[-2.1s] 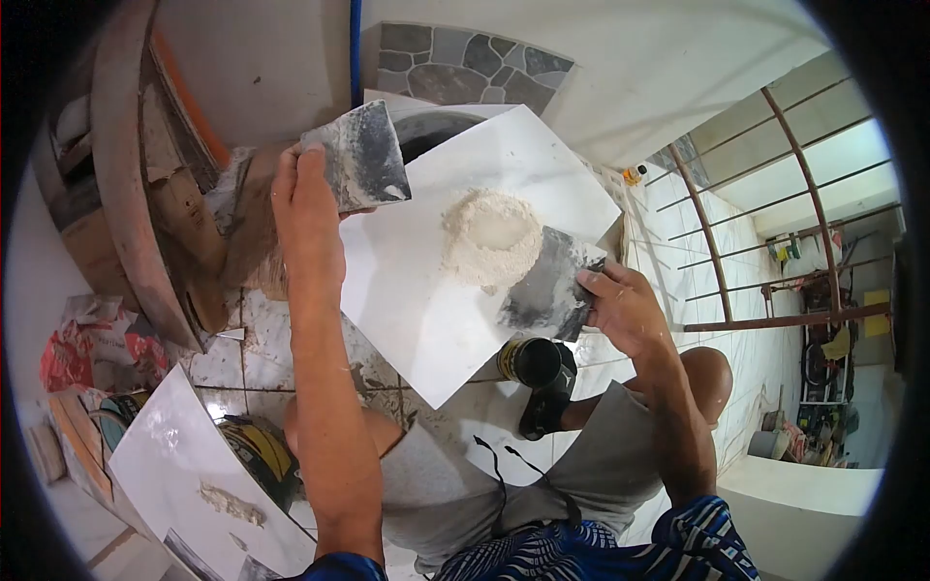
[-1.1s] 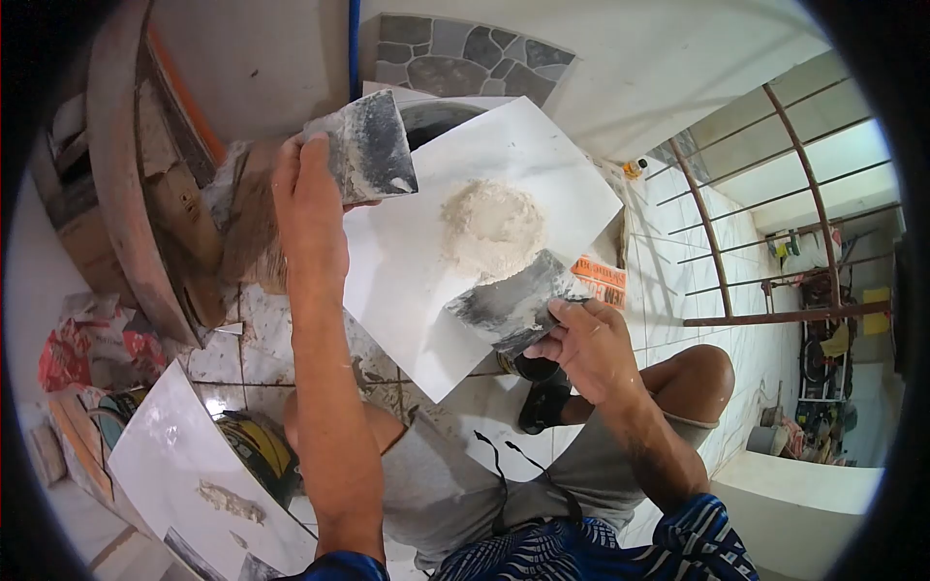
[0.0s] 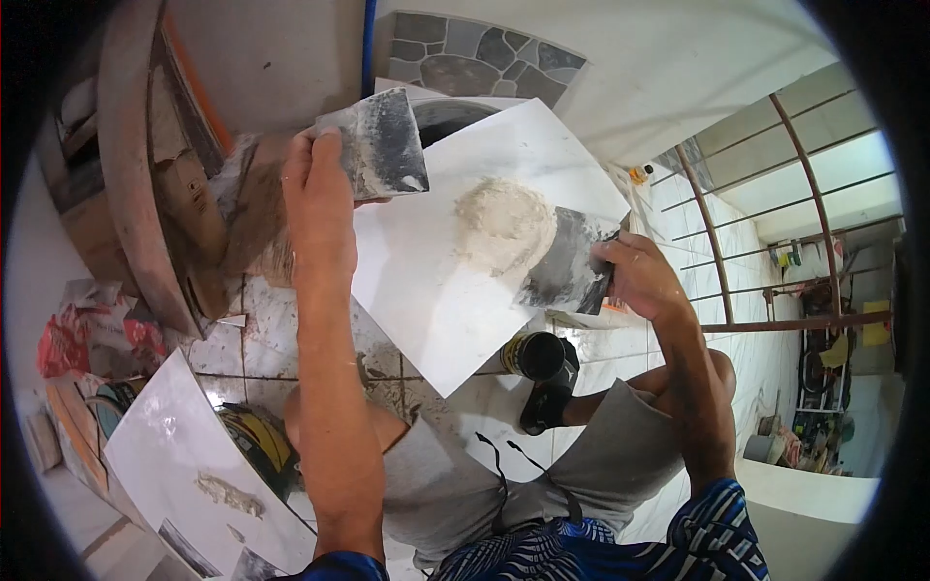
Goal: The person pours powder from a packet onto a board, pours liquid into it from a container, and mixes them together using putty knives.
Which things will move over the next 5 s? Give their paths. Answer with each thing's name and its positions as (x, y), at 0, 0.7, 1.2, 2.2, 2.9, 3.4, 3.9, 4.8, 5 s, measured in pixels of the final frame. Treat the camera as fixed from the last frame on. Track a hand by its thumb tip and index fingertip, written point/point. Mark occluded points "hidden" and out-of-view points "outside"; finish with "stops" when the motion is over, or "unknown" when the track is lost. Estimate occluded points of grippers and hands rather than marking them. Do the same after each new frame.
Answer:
small metal putty knife: (373, 145) (532, 173) (501, 165) (448, 163) (405, 151) (384, 148) (342, 147) (283, 141) (334, 137)
wide putty knife with black grip: (568, 261) (572, 216) (610, 226) (593, 192) (543, 162) (500, 153) (488, 177) (457, 132) (516, 187)
left hand: (331, 131)/(341, 124) (532, 183)/(504, 142) (500, 164)/(472, 131) (446, 142)/(422, 125) (396, 128)/(380, 118) (365, 129)/(361, 120) (313, 133)/(318, 123) (243, 144)/(251, 135) (303, 129)/(299, 118)
right hand: (597, 245)/(587, 246) (583, 192)/(593, 206) (628, 204)/(632, 209) (600, 168)/(602, 167) (562, 156)/(556, 139) (488, 139)/(486, 127) (518, 167)/(496, 163) (494, 200)/(484, 206) (544, 164)/(526, 172)

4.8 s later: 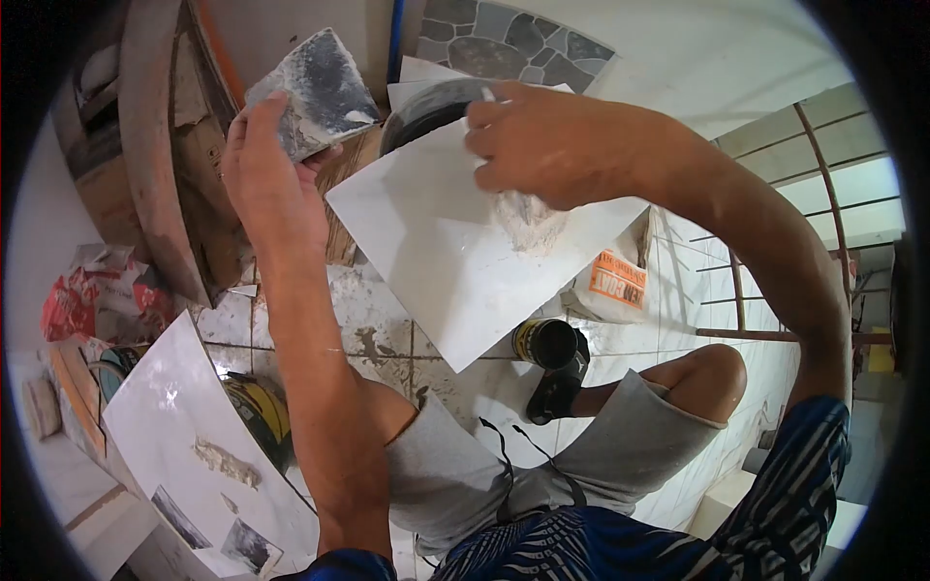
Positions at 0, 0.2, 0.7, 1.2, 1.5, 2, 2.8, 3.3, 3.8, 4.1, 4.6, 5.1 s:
small metal putty knife: (314, 96) (367, 93) (490, 116) (549, 130) (534, 123) (552, 128) (579, 171) (546, 138) (587, 168) (536, 132) (555, 149) (537, 139)
wide putty knife with black grip: (490, 102) (546, 161) (587, 152) (610, 199) (598, 281) (540, 279) (593, 238) (581, 256) (599, 233) (629, 246) (600, 221) (618, 216)
left hand: (274, 95)/(281, 89) (338, 81)/(332, 74) (495, 110)/(454, 80) (562, 152)/(526, 109) (534, 128)/(503, 86) (535, 139)/(535, 92) (564, 183)/(569, 147) (542, 143)/(528, 99) (576, 182)/(568, 140) (537, 148)/(514, 107) (559, 158)/(533, 124) (538, 150)/(513, 115)
right hand: (523, 171)/(513, 177) (575, 141)/(557, 147) (619, 151)/(615, 135) (630, 174)/(631, 174) (635, 263)/(623, 268) (584, 283)/(566, 278) (631, 222)/(611, 216) (621, 242)/(610, 243) (628, 209)/(616, 211) (650, 243)/(646, 234) (621, 192)/(610, 193) (652, 193)/(636, 175)

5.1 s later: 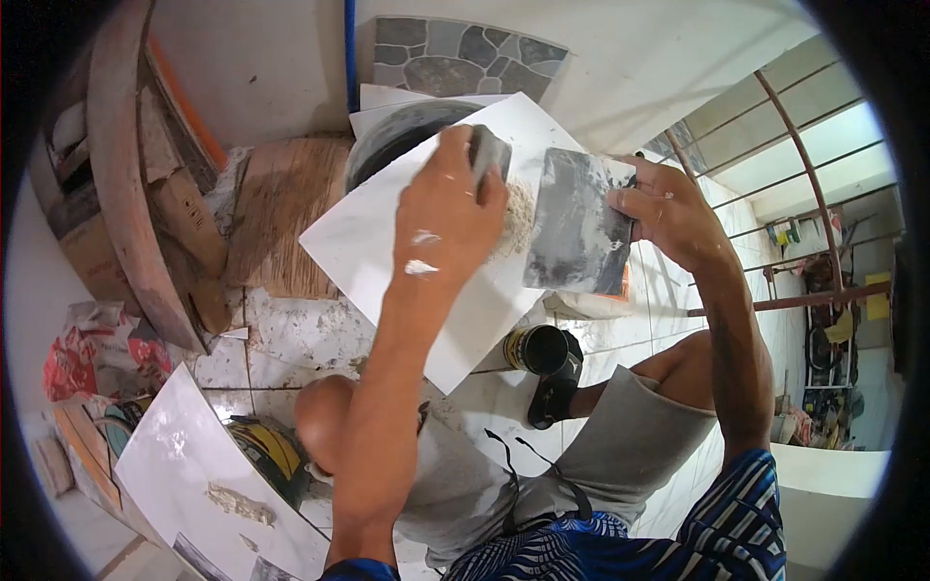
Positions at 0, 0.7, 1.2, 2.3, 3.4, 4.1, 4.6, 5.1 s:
small metal putty knife: (490, 160) (406, 158) (421, 161) (417, 159) (415, 162) (513, 179) (491, 164) (488, 179)
wide putty knife with black grip: (581, 222) (600, 232) (517, 265) (504, 223) (523, 235) (568, 243) (600, 258) (519, 282)
left hand: (492, 171)/(463, 139) (402, 142)/(369, 127) (411, 146)/(378, 127) (410, 143)/(377, 125) (403, 145)/(374, 126) (513, 187)/(484, 162) (493, 182)/(467, 148) (484, 187)/(472, 144)
right hand: (611, 195)/(595, 178) (617, 231)/(606, 179) (552, 295)/(530, 256) (543, 249)/(521, 220) (575, 238)/(548, 219) (563, 223)/(558, 219) (612, 246)/(607, 244) (538, 267)/(531, 266)

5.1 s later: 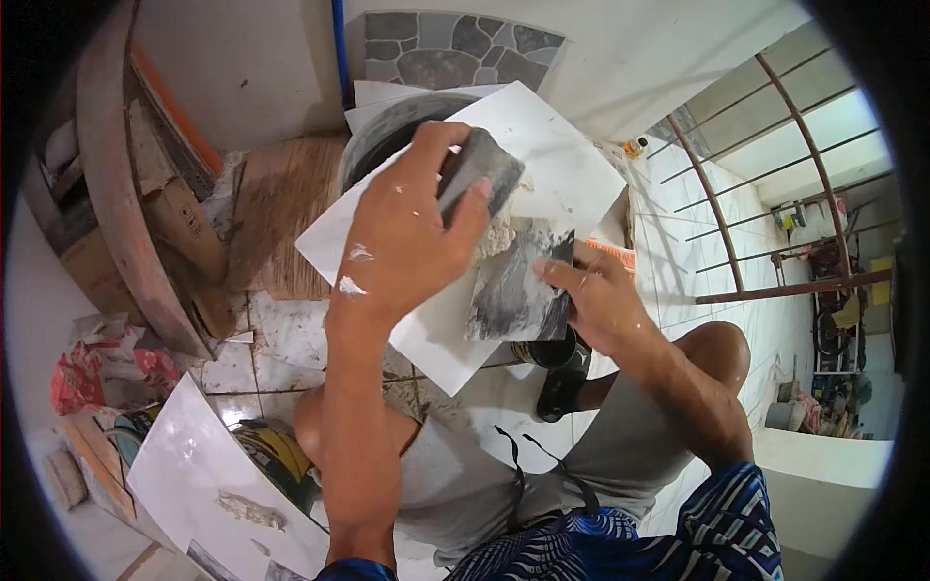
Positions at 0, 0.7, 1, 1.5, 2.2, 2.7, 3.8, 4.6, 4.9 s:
small metal putty knife: (482, 176) (434, 171) (383, 169) (368, 170) (366, 172) (355, 175) (358, 173) (338, 194) (345, 190)
wide putty knife with black grip: (522, 279) (595, 211) (545, 186) (509, 250) (510, 247) (502, 215) (540, 171) (571, 132) (587, 136)
left hand: (479, 184)/(465, 139) (434, 160)/(395, 130) (374, 151)/(335, 133) (352, 149)/(316, 136) (349, 152)/(314, 136) (338, 157)/(306, 141) (341, 153)/(313, 143) (321, 178)/(290, 161) (329, 173)/(300, 158)
right hand: (541, 264)/(533, 262) (601, 197)/(601, 194) (546, 173)/(558, 166) (532, 282)/(507, 242) (544, 274)/(513, 243) (547, 239)/(515, 211) (574, 178)/(559, 156) (575, 114)/(568, 114) (590, 117)/(579, 117)

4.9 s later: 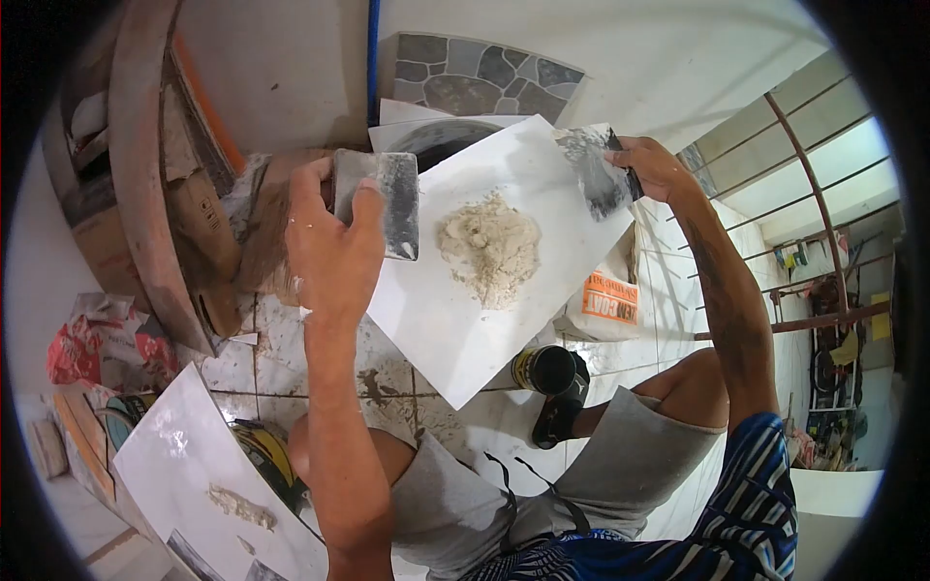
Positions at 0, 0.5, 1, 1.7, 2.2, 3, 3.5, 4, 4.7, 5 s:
small metal putty knife: (378, 202) (397, 200) (395, 192) (396, 191) (377, 205) (371, 201) (400, 191) (433, 205) (519, 206) (489, 188)
wide putty knife with black grip: (600, 171) (562, 186) (523, 258) (526, 260) (598, 173) (489, 216) (553, 269) (560, 274) (553, 257) (563, 256)
left hand: (366, 184)/(337, 167) (388, 180)/(360, 161) (387, 172)/(355, 154) (386, 170)/(356, 154) (365, 186)/(335, 170) (356, 183)/(327, 166) (389, 171)/(358, 153) (427, 188)/(395, 162) (527, 234)/(503, 197) (501, 208)/(468, 169)
right hand: (605, 154)/(594, 153) (566, 174)/(559, 166) (559, 285)/(528, 261) (568, 275)/(538, 253) (610, 164)/(609, 158) (508, 206)/(484, 200) (586, 292)/(559, 271) (583, 255)/(574, 261) (561, 252)/(563, 258) (581, 249)/(582, 254)

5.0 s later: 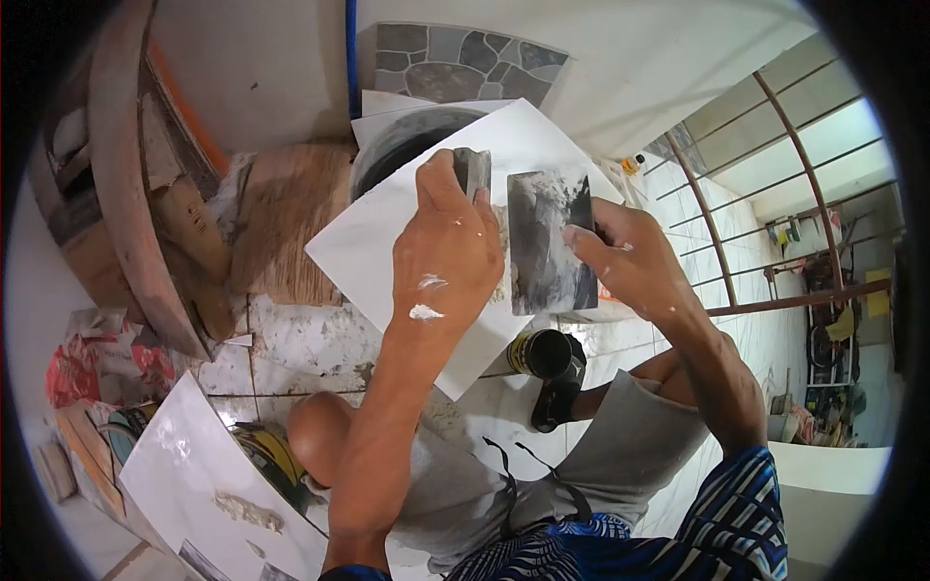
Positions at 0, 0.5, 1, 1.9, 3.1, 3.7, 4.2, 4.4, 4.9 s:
small metal putty knife: (474, 177) (515, 184) (509, 187) (491, 212) (435, 237) (346, 254) (354, 260) (425, 262) (425, 262)
wide putty knife with black grip: (552, 243) (548, 252) (575, 204) (621, 196) (545, 225) (545, 234) (537, 245) (534, 248) (545, 253)
left hand: (487, 197)/(451, 159) (526, 210)/(495, 166) (524, 212)/(489, 161) (462, 240)/(476, 200) (442, 252)/(432, 221) (338, 246)/(308, 222) (342, 264)/(302, 261) (495, 342)/(469, 337) (552, 394)/(568, 367)
right hand: (571, 235)/(572, 240) (554, 248)/(551, 248) (594, 204)/(593, 214) (649, 213)/(650, 223) (590, 274)/(584, 247) (593, 231)/(559, 216) (571, 231)/(549, 224) (572, 225)/(552, 221) (576, 234)/(560, 229)

